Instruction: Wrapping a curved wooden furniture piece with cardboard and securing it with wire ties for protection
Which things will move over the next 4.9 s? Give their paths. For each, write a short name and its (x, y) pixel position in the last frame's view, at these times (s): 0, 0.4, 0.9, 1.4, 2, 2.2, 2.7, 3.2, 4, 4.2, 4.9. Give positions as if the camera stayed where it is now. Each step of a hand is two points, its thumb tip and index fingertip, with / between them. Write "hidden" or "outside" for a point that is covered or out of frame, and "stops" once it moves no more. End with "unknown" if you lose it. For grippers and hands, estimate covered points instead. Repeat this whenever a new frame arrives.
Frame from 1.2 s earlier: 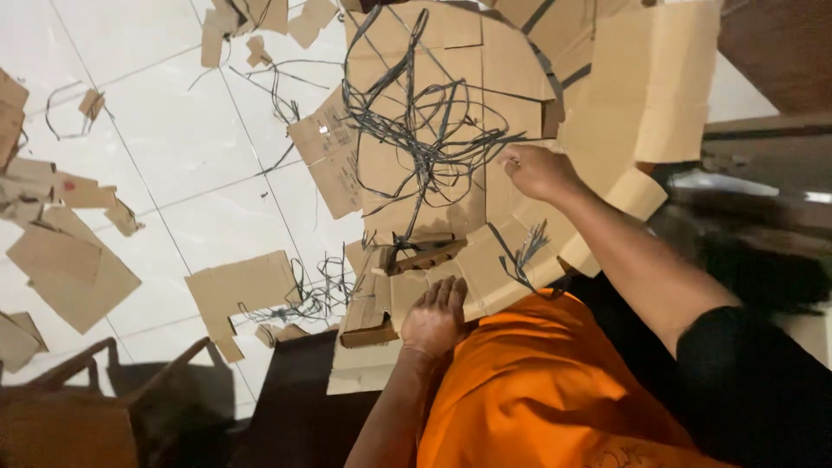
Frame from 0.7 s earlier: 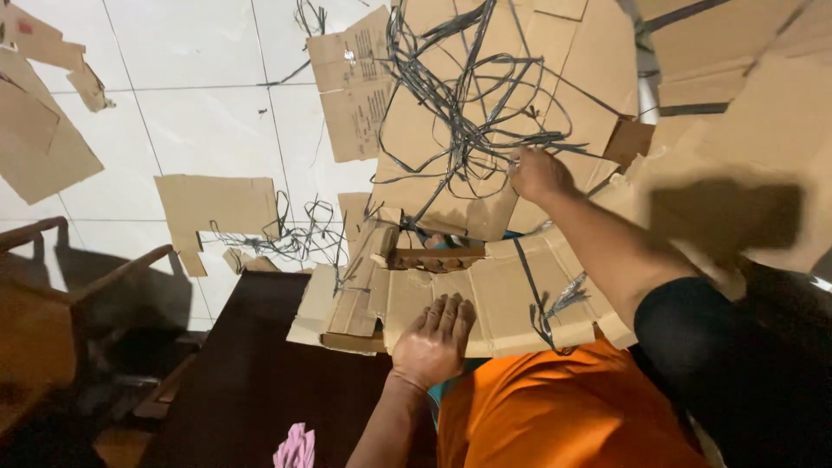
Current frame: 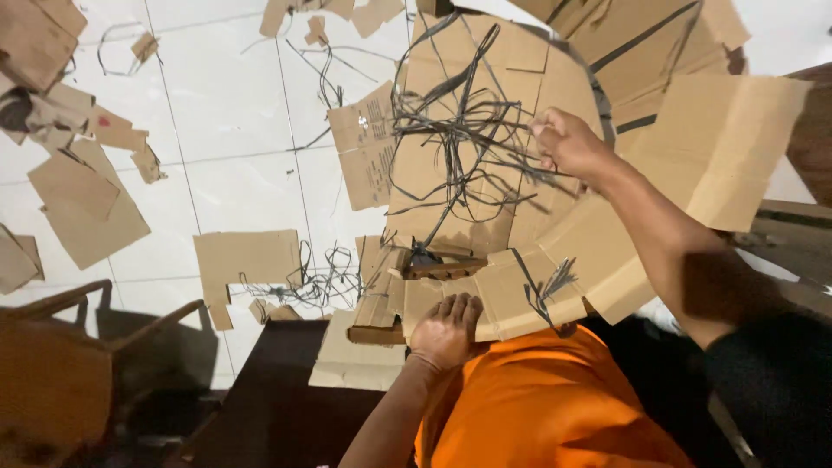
black plastic tie strand: (510, 126) (587, 181) (483, 301) (472, 273) (528, 285) (522, 309) (525, 323) (538, 345) (470, 289) (518, 281) (532, 340)
left hand: (493, 341)/(475, 299) (487, 343)/(488, 296) (436, 206)/(456, 209) (339, 159)/(348, 159) (453, 287)/(450, 235) (516, 340)/(528, 303) (512, 312)/(518, 314) (523, 306)/(523, 306) (386, 219)/(401, 228) (426, 247)/(439, 229) (455, 305)/(445, 312)
right hand: (535, 132)/(530, 134) (672, 197)/(660, 157) (544, 377)/(531, 350) (619, 354)/(616, 334) (600, 333)/(563, 290) (561, 327)/(535, 294) (541, 372)/(573, 321) (569, 396)/(551, 386) (531, 346)/(513, 348) (539, 325)/(522, 328) (619, 327)/(600, 324)

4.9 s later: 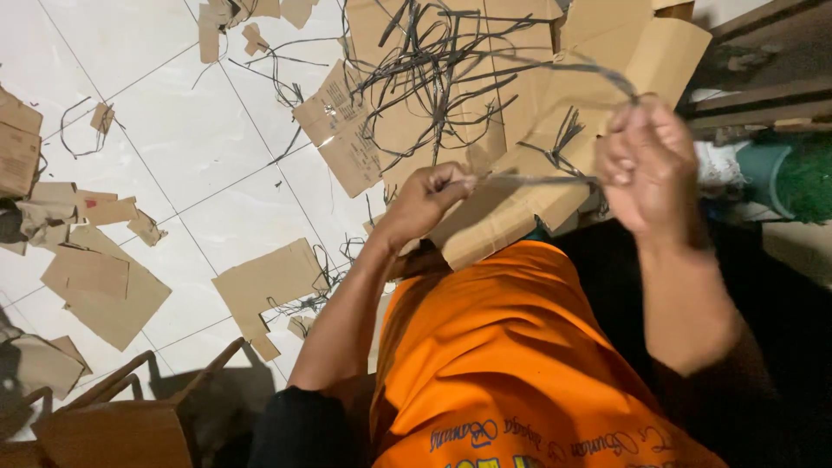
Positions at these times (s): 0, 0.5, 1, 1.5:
black plastic tie strand: (559, 179) (624, 227) (502, 228) (513, 235)
left hand: (472, 187)/(465, 199) (436, 224)/(441, 246) (508, 199)/(497, 184) (495, 184)/(483, 188)
right hand: (639, 112)/(620, 128) (710, 216)/(693, 230) (498, 240)/(503, 258) (552, 268)/(546, 276)

